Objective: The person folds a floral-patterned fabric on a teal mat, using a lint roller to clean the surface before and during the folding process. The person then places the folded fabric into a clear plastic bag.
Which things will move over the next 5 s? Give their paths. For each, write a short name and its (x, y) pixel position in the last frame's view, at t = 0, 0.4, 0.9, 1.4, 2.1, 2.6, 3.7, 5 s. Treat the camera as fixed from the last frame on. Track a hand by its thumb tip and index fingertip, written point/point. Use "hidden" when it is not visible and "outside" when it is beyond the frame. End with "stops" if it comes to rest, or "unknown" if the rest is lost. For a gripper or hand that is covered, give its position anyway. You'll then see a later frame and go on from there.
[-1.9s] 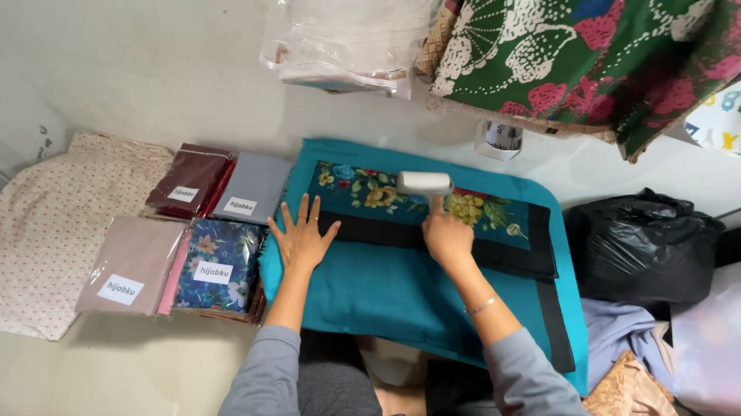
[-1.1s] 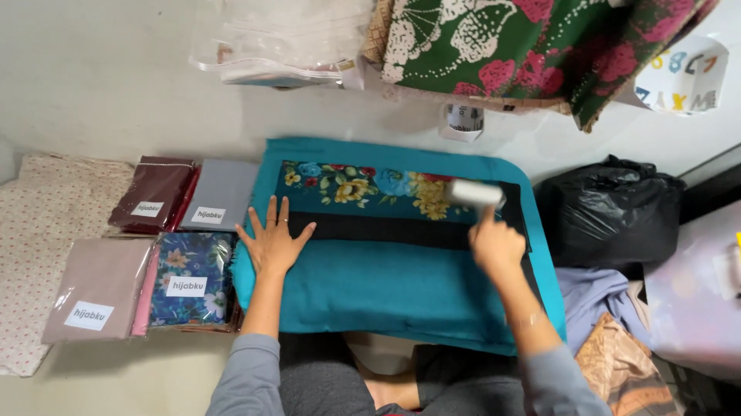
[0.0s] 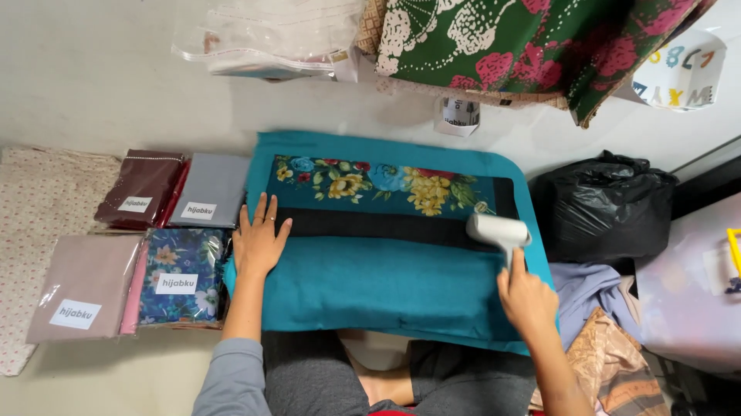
white lint roller: (504, 237) (492, 192) (467, 201) (439, 238) (379, 227) (349, 221) (293, 199) (426, 211)
left hand: (290, 220)/(274, 199) (290, 220)/(273, 199) (278, 218)/(271, 199) (268, 221)/(256, 216) (266, 214)/(260, 223) (265, 216)/(260, 223) (262, 223)/(253, 210) (264, 224)/(268, 210)
right hand: (504, 274)/(517, 252) (490, 216)/(502, 204) (470, 231)/(478, 211) (444, 279)/(459, 248) (392, 266)/(398, 234) (362, 256)/(366, 224) (307, 231)/(309, 201) (431, 248)/(440, 221)

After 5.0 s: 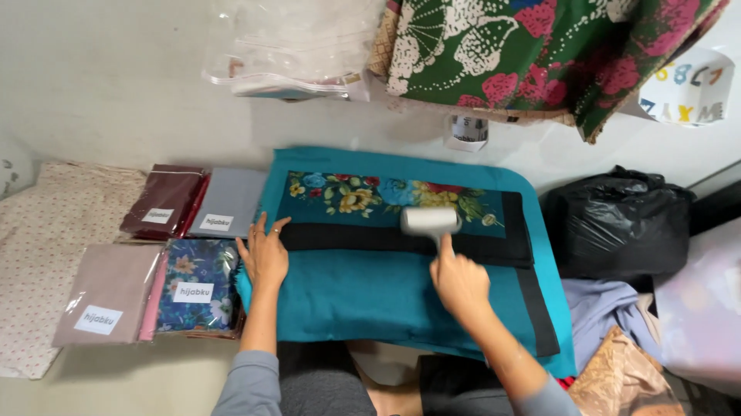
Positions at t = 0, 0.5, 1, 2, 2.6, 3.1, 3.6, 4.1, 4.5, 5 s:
white lint roller: (434, 226) (510, 223) (704, 139) (667, 132) stops
teal floral fabric with black border: (403, 257) (403, 257) (403, 257) (403, 257) (399, 266) (401, 262) (400, 258) (406, 221) stops
left hand: (278, 238)/(281, 223) (276, 232)/(281, 225) (257, 272)/(248, 255) (269, 344)/(260, 326) (275, 337)/(277, 321) (269, 305)/(278, 298) (260, 310)/(267, 305) (285, 178)/(283, 176) (298, 170)/(296, 168) (300, 173)/(299, 173)
right hand: (440, 263)/(449, 237) (508, 251)/(521, 232) (690, 192)/(721, 168) (438, 309)/(433, 287) (377, 341)/(366, 318) (431, 331)/(418, 307) (555, 332)/(532, 311) (533, 205)/(536, 206) (510, 201)/(518, 203) (516, 202)/(522, 205)

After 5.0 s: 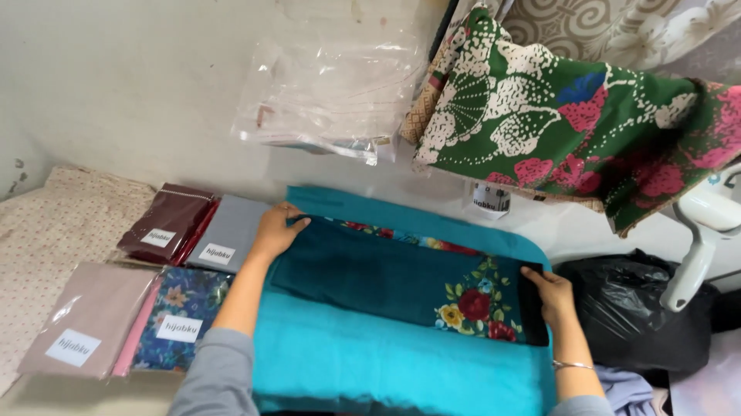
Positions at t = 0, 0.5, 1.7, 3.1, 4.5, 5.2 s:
teal floral fabric with black border: (411, 278) (438, 328) (413, 367) (413, 367) (423, 358) (415, 321)
left hand: (306, 219)/(305, 217) (256, 261)/(260, 255) (321, 390)/(323, 368) (267, 396)/(263, 383) (272, 334)/(268, 325) (293, 268)/(283, 269)
right hand: (524, 270)/(531, 273) (643, 322)/(644, 308) outside/(557, 396) outside (604, 371)/(608, 366) (540, 295)/(541, 294)

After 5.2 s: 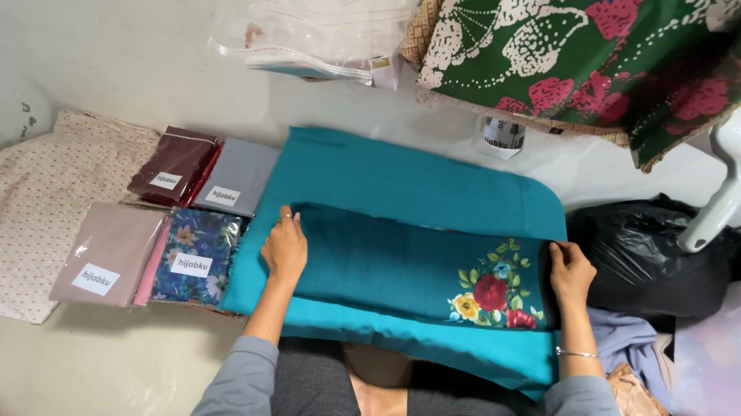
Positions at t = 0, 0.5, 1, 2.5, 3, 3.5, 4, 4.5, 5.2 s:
teal floral fabric with black border: (421, 267) (419, 277) (417, 286) (421, 291) (414, 299) (419, 295) (419, 307) stops
left hand: (298, 213)/(288, 215) (265, 298)/(271, 297) (289, 227)/(282, 217) (300, 205)/(293, 194) (316, 227)/(308, 212) (306, 306)/(328, 277) (292, 256)/(307, 251) (278, 292)/(292, 282) (338, 257)/(336, 251)
right hand: (554, 246)/(556, 245) (618, 317)/(611, 314) (570, 277)/(569, 268) (549, 245)/(563, 234) (549, 249)/(567, 242) (477, 329)/(463, 302) (563, 312)/(550, 285) (571, 335)/(559, 311) (510, 285)/(499, 263)

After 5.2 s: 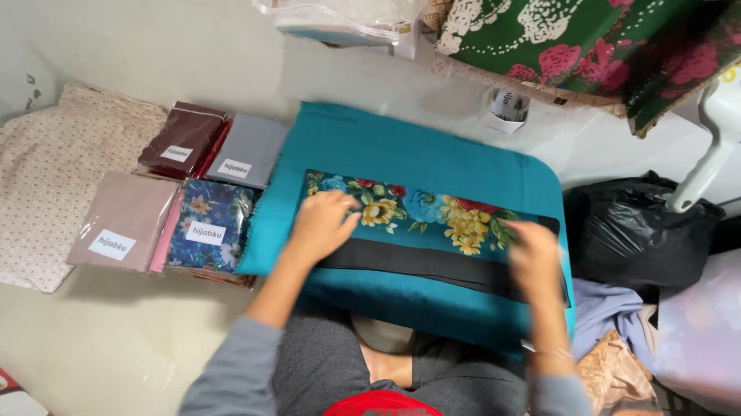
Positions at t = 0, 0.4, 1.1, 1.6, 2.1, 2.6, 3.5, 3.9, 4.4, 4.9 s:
teal floral fabric with black border: (428, 257) (428, 257) (428, 257) (426, 271) (429, 288) (435, 243) (428, 233) stops
left hand: (356, 216)/(354, 211) (375, 215)/(362, 190) (274, 293)/(269, 294) (293, 329)/(278, 296) (281, 347)/(294, 317) (321, 188)/(314, 182) (320, 186)/(306, 192) (314, 197)/(302, 193) (402, 194)/(392, 180) (398, 183)/(386, 179)
right hand: (517, 248)/(507, 226) (416, 226)/(426, 202) (603, 373)/(589, 366) (528, 360)/(531, 358) (575, 383)/(575, 363) (604, 254)/(607, 249) (554, 220)/(558, 223) stops

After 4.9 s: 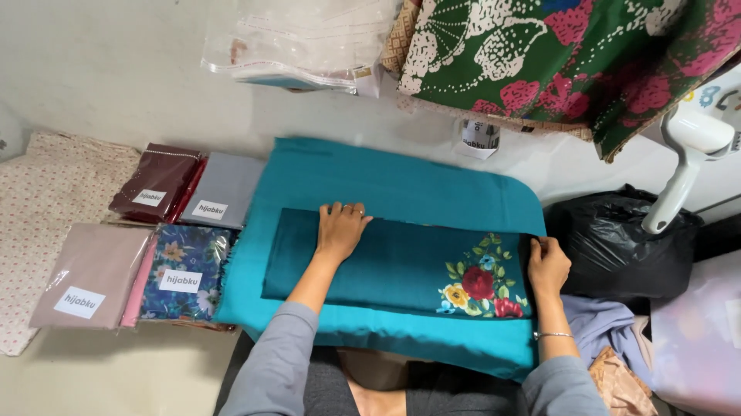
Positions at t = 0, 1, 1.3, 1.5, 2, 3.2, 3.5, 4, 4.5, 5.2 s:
white lint roller: (689, 158) (689, 158) (689, 158) (689, 158) (689, 158) (689, 158) (689, 158) (689, 158) (704, 150) (317, 239)
left hand: (371, 216)/(358, 212) (330, 211)/(319, 212) (329, 208)/(317, 208) (326, 206)/(312, 208) (351, 229)/(341, 219) (342, 246)/(335, 220) (332, 238)/(326, 216) (327, 238)/(316, 212) (324, 238)/(309, 208) (304, 243)/(286, 201)
right hand: (534, 241)/(539, 242) (463, 238)/(464, 228) (465, 238)/(469, 237) (465, 237)/(467, 237) (461, 235)/(469, 224) (515, 241)/(528, 238) (519, 242)/(530, 240) (535, 248)/(547, 245) (663, 189)/(707, 169) (335, 270)/(334, 239)

